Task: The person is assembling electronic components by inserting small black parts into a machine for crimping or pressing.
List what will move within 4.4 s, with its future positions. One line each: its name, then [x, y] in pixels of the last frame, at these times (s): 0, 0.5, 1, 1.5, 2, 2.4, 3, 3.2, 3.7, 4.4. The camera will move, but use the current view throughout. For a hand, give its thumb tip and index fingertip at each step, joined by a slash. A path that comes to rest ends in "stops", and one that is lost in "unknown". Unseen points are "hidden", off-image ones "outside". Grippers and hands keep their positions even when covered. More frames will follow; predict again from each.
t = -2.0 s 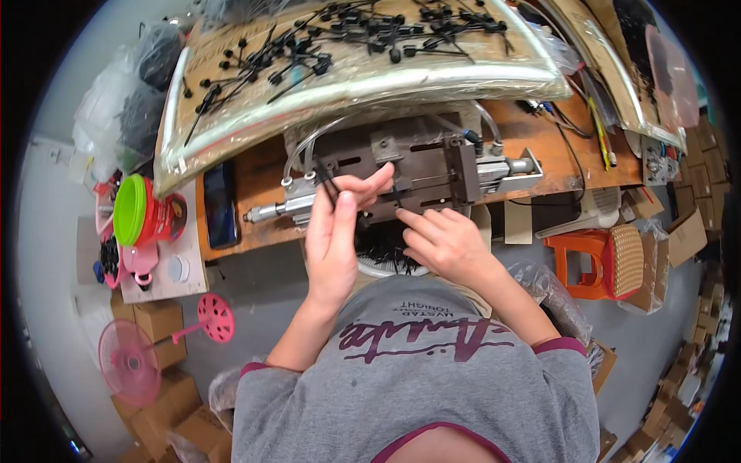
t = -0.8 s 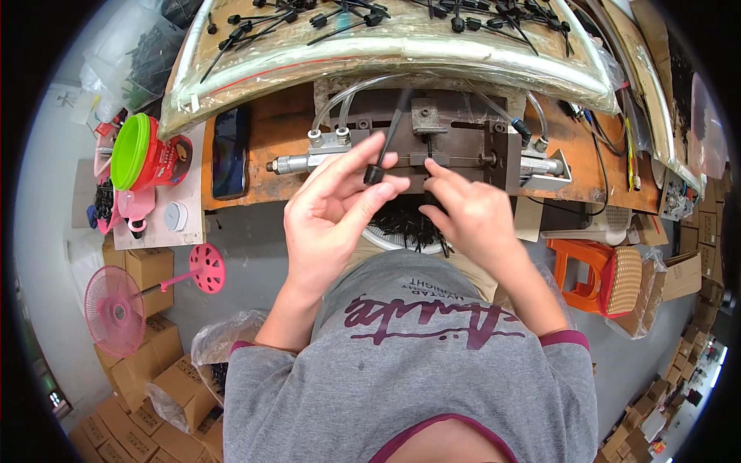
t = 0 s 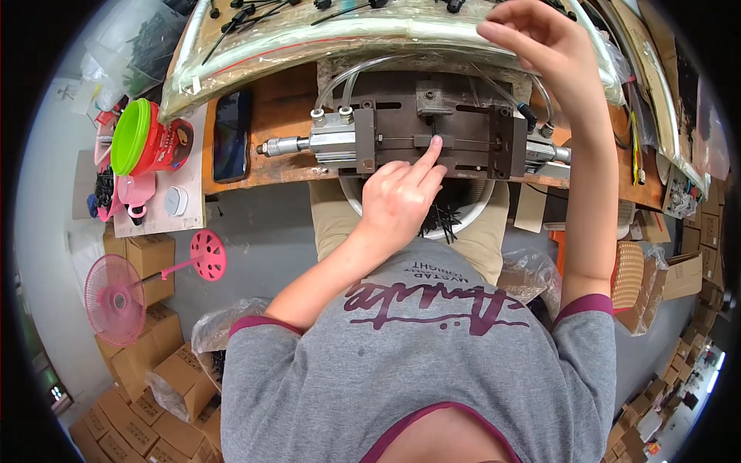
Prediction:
black plastic pin with cap: [435, 132] [436, 152] hidden hidden hidden hidden hidden hidden hidden hidden
black plastic pin with cap: hidden [465, 142] [431, 134] hidden hidden hidden hidden hidden hidden hidden
black plastic pin with cap: hidden [359, 7] outside [428, 93] [434, 137] [433, 131] [436, 139] [436, 154] hidden hidden
bunch of black plastic pins: hidden hidden outside outside outside outside outside outside [505, 46] [548, 112]
black plastic pin with cap: hidden hidden hidden hidden hidden hidden hidden hidden [473, 87] [431, 140]
left hand: [433, 190]/[438, 174] [389, 59]/[386, 37] outside [430, 165]/[434, 140] [434, 197]/[437, 180] [427, 190]/[431, 173] [432, 199]/[434, 182] [444, 222]/[440, 191] [454, 116]/[469, 80] [430, 192]/[434, 176]
right hand: [491, 37]/[497, 27] [463, 187]/[467, 171] [435, 190]/[435, 174] outside outside outside outside outside [485, 43]/[462, 53] [548, 106]/[532, 100]

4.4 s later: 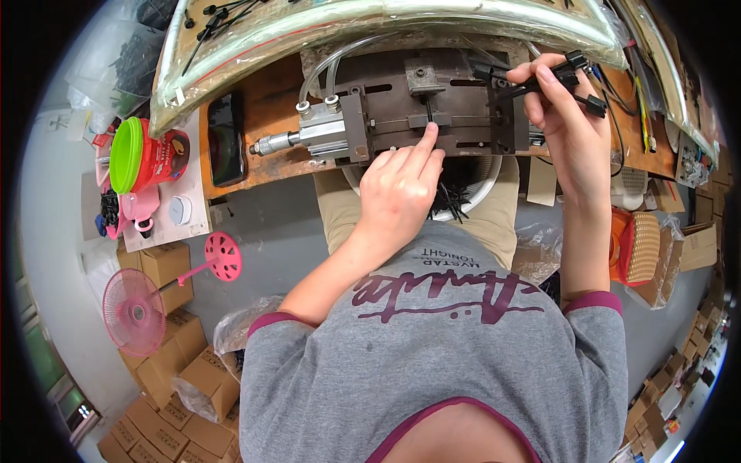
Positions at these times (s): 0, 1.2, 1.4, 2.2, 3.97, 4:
bunch of black plastic pins: [549, 79] [493, 124] [525, 92] [502, 155] stops
black plastic pin with cap: hidden [476, 182] [462, 181] [433, 125] hidden hidden
left hand: [434, 173]/[436, 156] [445, 227]/[470, 201] [435, 224]/[455, 199] [445, 182]/[450, 152] [437, 172]/[436, 154] [436, 172]/[436, 154]
right hand: [548, 73]/[531, 67] [502, 98]/[484, 121] [531, 76]/[509, 84] [501, 154]/[485, 114] [496, 141]/[499, 133] [497, 141]/[499, 134]

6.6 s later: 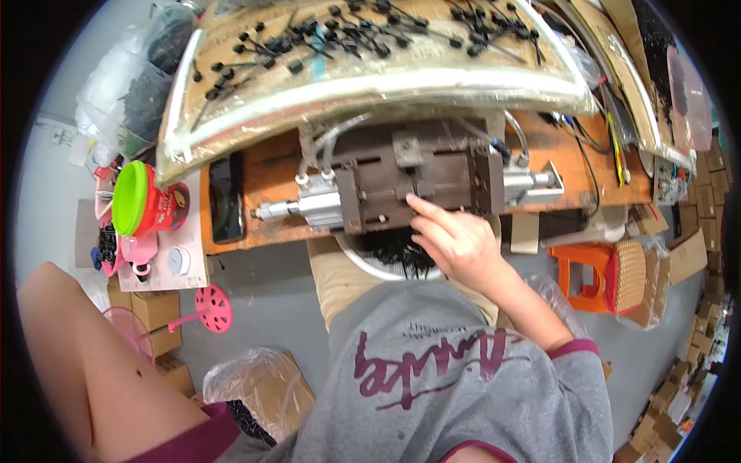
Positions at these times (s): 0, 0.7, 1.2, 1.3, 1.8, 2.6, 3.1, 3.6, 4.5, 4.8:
bunch of black plastic pins: [380, 32] [380, 32] [375, 39] [377, 36] [414, 12] [473, 119] [527, 143] [513, 196] [457, 235] [478, 206]
black plastic pin with cap: hidden hidden hidden hidden hidden [447, 147] [420, 192] [417, 188] hidden hidden
black plastic pin with cap: hidden hidden hidden hidden hidden hidden hidden hidden [443, 211] [418, 198]
right hand: [421, 243]/[423, 231] [433, 221]/[438, 203] [375, 48]/[381, 18] [377, 49]/[381, 25] [392, 22]/[398, 15] [452, 120]/[444, 118] [498, 135]/[492, 123] [494, 191]/[501, 178] [450, 247]/[443, 217] [464, 208]/[462, 192]

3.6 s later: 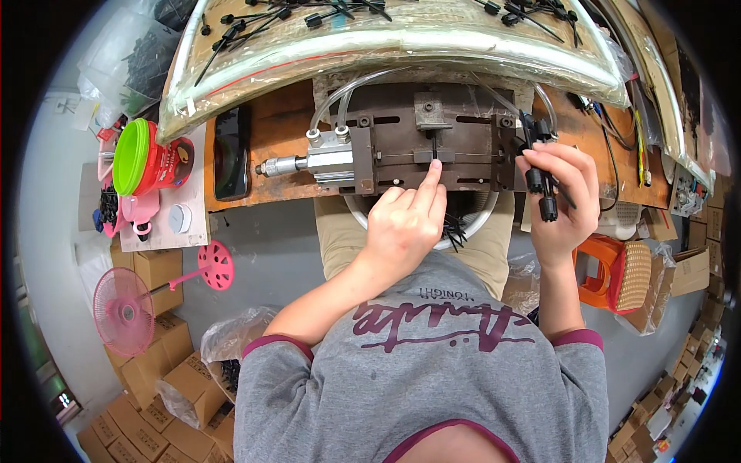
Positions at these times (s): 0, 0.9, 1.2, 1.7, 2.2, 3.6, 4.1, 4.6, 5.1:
bunch of black plastic pins: [540, 174] [475, 206] [501, 179] [512, 183] [526, 173] hidden hidden hidden hidden
black plastic pin with cap: hidden [462, 180] [436, 162] [436, 151] [437, 159] hidden hidden hidden hidden
black plastic pin with cap: hidden hidden hidden hidden hidden [538, 177] [510, 163] [433, 164] [434, 148]
bunch of black plastic pins: hidden hidden hidden hidden hidden hidden [543, 2] [543, 2] outside
left hand: [434, 206]/[435, 189] [456, 229]/[454, 204] [436, 218]/[439, 197] [436, 209]/[439, 189] [439, 218]/[443, 200] [437, 208]/[439, 192] [439, 210]/[441, 190] [436, 218]/[432, 197] [438, 206]/[435, 189]
right hand: [519, 166]/[529, 152] [466, 218]/[462, 186] [485, 179]/[485, 162] [499, 178]/[492, 179] [504, 173]/[493, 163] [522, 177]/[518, 159] [497, 167]/[495, 160] [562, 21]/outside [499, 0]/outside

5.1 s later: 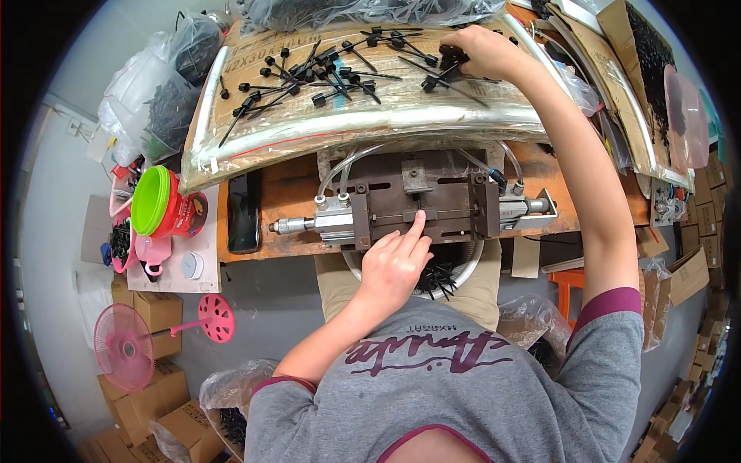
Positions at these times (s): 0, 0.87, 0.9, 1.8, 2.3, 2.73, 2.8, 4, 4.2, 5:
black plastic pin with cap: [420, 207] [423, 227] [423, 228] hidden hidden hidden hidden hidden hidden hidden
bunch of black plastic pins: [454, 58] [434, 63] [432, 64] [484, 21] [472, 165] [493, 182] [492, 182] hidden hidden hidden
black plastic pin with cap: hidden hidden hidden hidden [450, 194] [422, 236] [420, 227] hidden hidden hidden
black plastic pin with cap: hidden hidden hidden hidden hidden hidden hidden [441, 228] [423, 213] [423, 233]
black plastic pin with cap: hidden hidden hidden hidden hidden hidden hidden [385, 250] [370, 239] [407, 221]
left hand: [426, 257]/[423, 243] [432, 277]/[429, 253] [435, 282]/[431, 253] [417, 125]/[404, 90] [441, 217]/[453, 178] [421, 274]/[424, 251] [423, 269]/[423, 250] [406, 259]/[410, 221] [388, 250]/[402, 220] [416, 266]/[411, 247]
right hand: [471, 65]/[447, 42] [439, 86]/[430, 58] [437, 87]/[430, 59] [484, 18]/[476, 15] [477, 151]/[460, 151] [493, 177]/[484, 172] [495, 177]/[487, 170] [439, 262]/[444, 247] [432, 261]/[431, 249] [468, 70]/[461, 42]

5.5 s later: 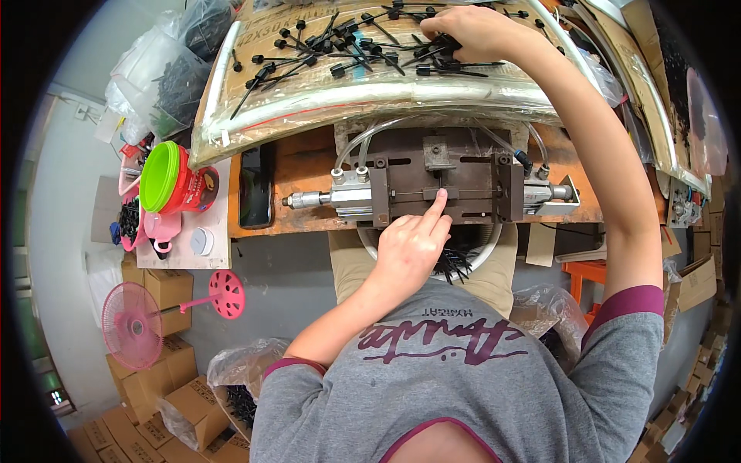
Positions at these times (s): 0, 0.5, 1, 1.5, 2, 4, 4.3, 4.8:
bunch of black plastic pins: [441, 47] [493, 7] [515, 92] [535, 143] [517, 202] [481, 229] hidden hidden
black plastic pin with cap: hidden hidden [477, 122] [445, 203] [442, 187] hidden hidden hidden
black plastic pin with cap: hidden hidden hidden hidden hidden [472, 220] [441, 196] [441, 187]
left hand: [442, 238]/[442, 223] [441, 238]/[441, 225] [448, 202]/[441, 158] [450, 254]/[450, 233] [443, 237]/[444, 219] [470, 264]/[468, 243] [448, 245]/[447, 228] [445, 238]/[443, 222]
right hand: [461, 50]/[438, 33] [480, 12]/[488, 9] [509, 74]/[488, 75] [523, 139]/[507, 132] [494, 206]/[497, 201] [463, 226]/[472, 244] [509, 201]/[498, 198] [541, 212]/[515, 177]

